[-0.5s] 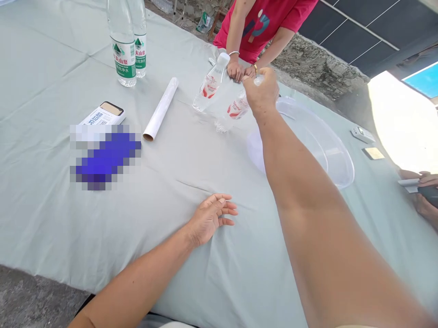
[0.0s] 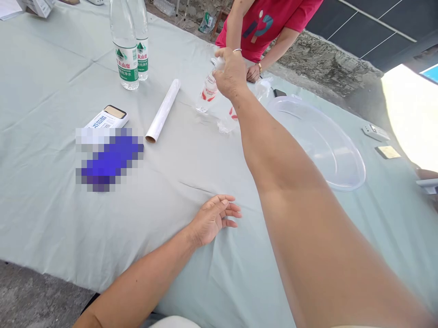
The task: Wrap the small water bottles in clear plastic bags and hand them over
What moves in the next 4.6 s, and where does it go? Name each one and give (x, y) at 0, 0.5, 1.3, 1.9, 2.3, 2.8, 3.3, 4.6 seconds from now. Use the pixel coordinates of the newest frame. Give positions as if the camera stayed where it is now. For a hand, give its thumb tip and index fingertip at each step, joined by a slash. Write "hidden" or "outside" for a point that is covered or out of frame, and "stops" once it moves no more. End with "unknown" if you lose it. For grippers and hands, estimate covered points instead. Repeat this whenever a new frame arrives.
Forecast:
small water bottle with red label: (209, 89) (198, 144) (202, 144) stops
clear plastic wrap: hidden hidden hidden (245, 217) (262, 242) (279, 291) (250, 232) (216, 220)
left hand: (231, 200)/(233, 201) (231, 200)/(233, 200) (233, 201)/(236, 201) (254, 228)/(237, 220) (248, 241)/(244, 244) (269, 257)/(254, 255) (241, 223)/(234, 228) (189, 200)/(179, 199)
right hand: (210, 76)/(211, 60) (198, 132)/(199, 121) (288, 150)/(299, 151) (245, 221)/(252, 211) (287, 222)/(289, 220) (266, 231)/(264, 225) (249, 231)/(244, 226) (241, 222)/(239, 213)

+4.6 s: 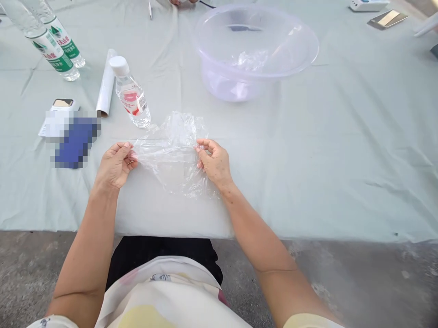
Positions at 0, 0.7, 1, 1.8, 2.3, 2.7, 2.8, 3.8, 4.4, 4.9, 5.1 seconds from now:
small water bottle with red label: (132, 95) (132, 95) (132, 95) (132, 95) (132, 95) (132, 94) (133, 90) (176, 166) stops
clear plastic wrap: (171, 155) (155, 158) (156, 160) (165, 161) (162, 171) (160, 174) (160, 175) (156, 175) (146, 181) stops
left hand: (136, 144)/(131, 148) (118, 156)/(110, 154) (117, 161)/(109, 152) (152, 181)/(147, 156) (148, 200)/(151, 158) (148, 205)/(153, 157) (148, 205)/(153, 157) (142, 203)/(148, 161) (119, 183)/(125, 168) (107, 172)/(110, 156) (90, 129)/(91, 117)
right hand: (195, 150)/(195, 144) (183, 158)/(184, 142) (181, 160)/(190, 142) (186, 162)/(196, 143) (198, 138)/(204, 121) (123, 112)/(131, 97) (124, 108)/(134, 96) (161, 169)/(184, 174) (131, 221)/(130, 212) (198, 184)/(196, 183) (199, 176)/(201, 173)

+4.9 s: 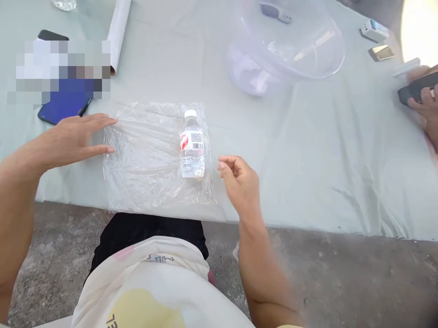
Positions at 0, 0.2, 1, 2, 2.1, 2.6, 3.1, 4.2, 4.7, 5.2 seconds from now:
small water bottle with red label: (192, 145) (192, 145) (192, 145) (169, 146) (169, 146) (166, 145) (139, 154) (154, 176) (241, 141) (196, 76)
clear plastic wrap: (157, 157) (157, 157) (160, 165) (135, 163) (135, 162) (139, 169) (120, 166) (149, 182) (238, 141) (194, 76)
left hand: (115, 141)/(113, 122) (114, 76)/(106, 62) (195, 107)/(198, 106) (142, 91)/(144, 98) (138, 87)/(148, 91) (149, 156)/(158, 131) (105, 154)/(103, 118) (151, 184)/(151, 162) (200, 128)/(207, 141) unknown
right hand: (216, 169)/(210, 168) (211, 162)/(211, 159) (209, 161)/(205, 164) (170, 176)/(165, 168) (169, 178)/(165, 169) (169, 161)/(175, 145) (134, 186)/(131, 161) (186, 138)/(172, 138) (289, 118)/(292, 115) outside

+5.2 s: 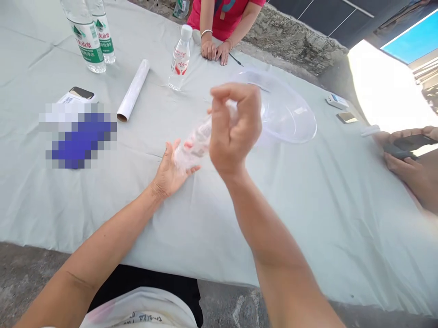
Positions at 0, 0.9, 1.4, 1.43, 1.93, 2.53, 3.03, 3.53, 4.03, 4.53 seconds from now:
small water bottle with red label: (180, 60) (178, 58) (170, 96) (169, 100) (160, 119) stops
small water bottle with red label: (198, 143) (228, 40) stops
clear plastic wrap: (196, 146) (238, 42) stops
clear plastic wrap: hidden hidden hidden hidden hidden (268, 119) (205, 173) (191, 164) (202, 183) (208, 183)
right hand: (221, 102)/(205, 101) (178, 50)/(179, 16) (169, 87)/(169, 73) (167, 91)/(167, 78) (217, 64)/(215, 72) (262, 115)/(269, 119) (211, 171)/(209, 163) (224, 186)/(221, 191) (208, 183)/(208, 187) (221, 182)/(223, 184)

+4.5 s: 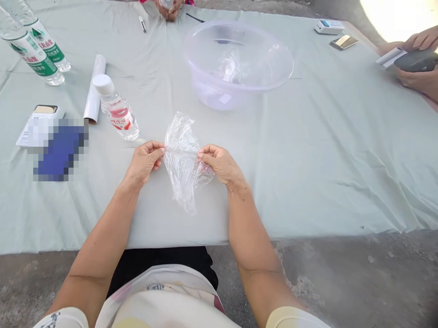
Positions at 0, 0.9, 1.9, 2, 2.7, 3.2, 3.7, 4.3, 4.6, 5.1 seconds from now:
small water bottle with red label: (119, 111) (119, 111) (119, 111) (119, 111) (119, 111) (119, 111) (119, 111) (183, 116) (166, 201) (200, 169)
clear plastic wrap: (183, 160) (184, 162) (171, 168) (168, 171) (151, 171) (159, 180) (158, 187) (153, 186) (148, 192) (152, 185)
left hand: (166, 151)/(164, 149) (181, 155)/(178, 158) (159, 176)/(161, 173) (155, 182)/(155, 176) (159, 183)/(162, 185) (151, 162)/(158, 157) (161, 183)/(148, 157) (158, 185)/(146, 155) stops
right hand: (195, 156)/(199, 157) (196, 153)/(200, 155) (170, 171)/(160, 162) (167, 176)/(156, 156) (159, 183)/(153, 152) (161, 188)/(154, 155) (170, 134)/(181, 113) (168, 99)/(167, 124) (151, 187)/(160, 200) (186, 156)/(187, 161)

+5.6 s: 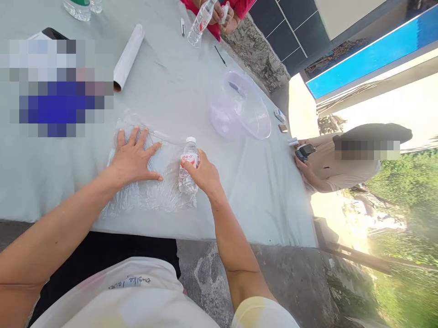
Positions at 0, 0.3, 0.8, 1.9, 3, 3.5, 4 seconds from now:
small water bottle with red label: (189, 166) (187, 166) (185, 165) (187, 163) (175, 161) (165, 159) (135, 162)
clear plastic wrap: (154, 171) (151, 170) (149, 175) (164, 159) (146, 180) (137, 179) (121, 159)
left hand: (162, 176)/(159, 144) (162, 156)/(151, 135) (167, 129)/(167, 126) (155, 125)/(155, 120) (155, 161)/(157, 156) (138, 176)/(143, 147) (87, 147)/(87, 117)
right hand: (184, 160)/(192, 152) (182, 158)/(195, 152) (196, 177)/(199, 177) (184, 183)/(189, 172) (168, 193)/(165, 181) (161, 177)/(168, 156) (105, 218)/(105, 197)

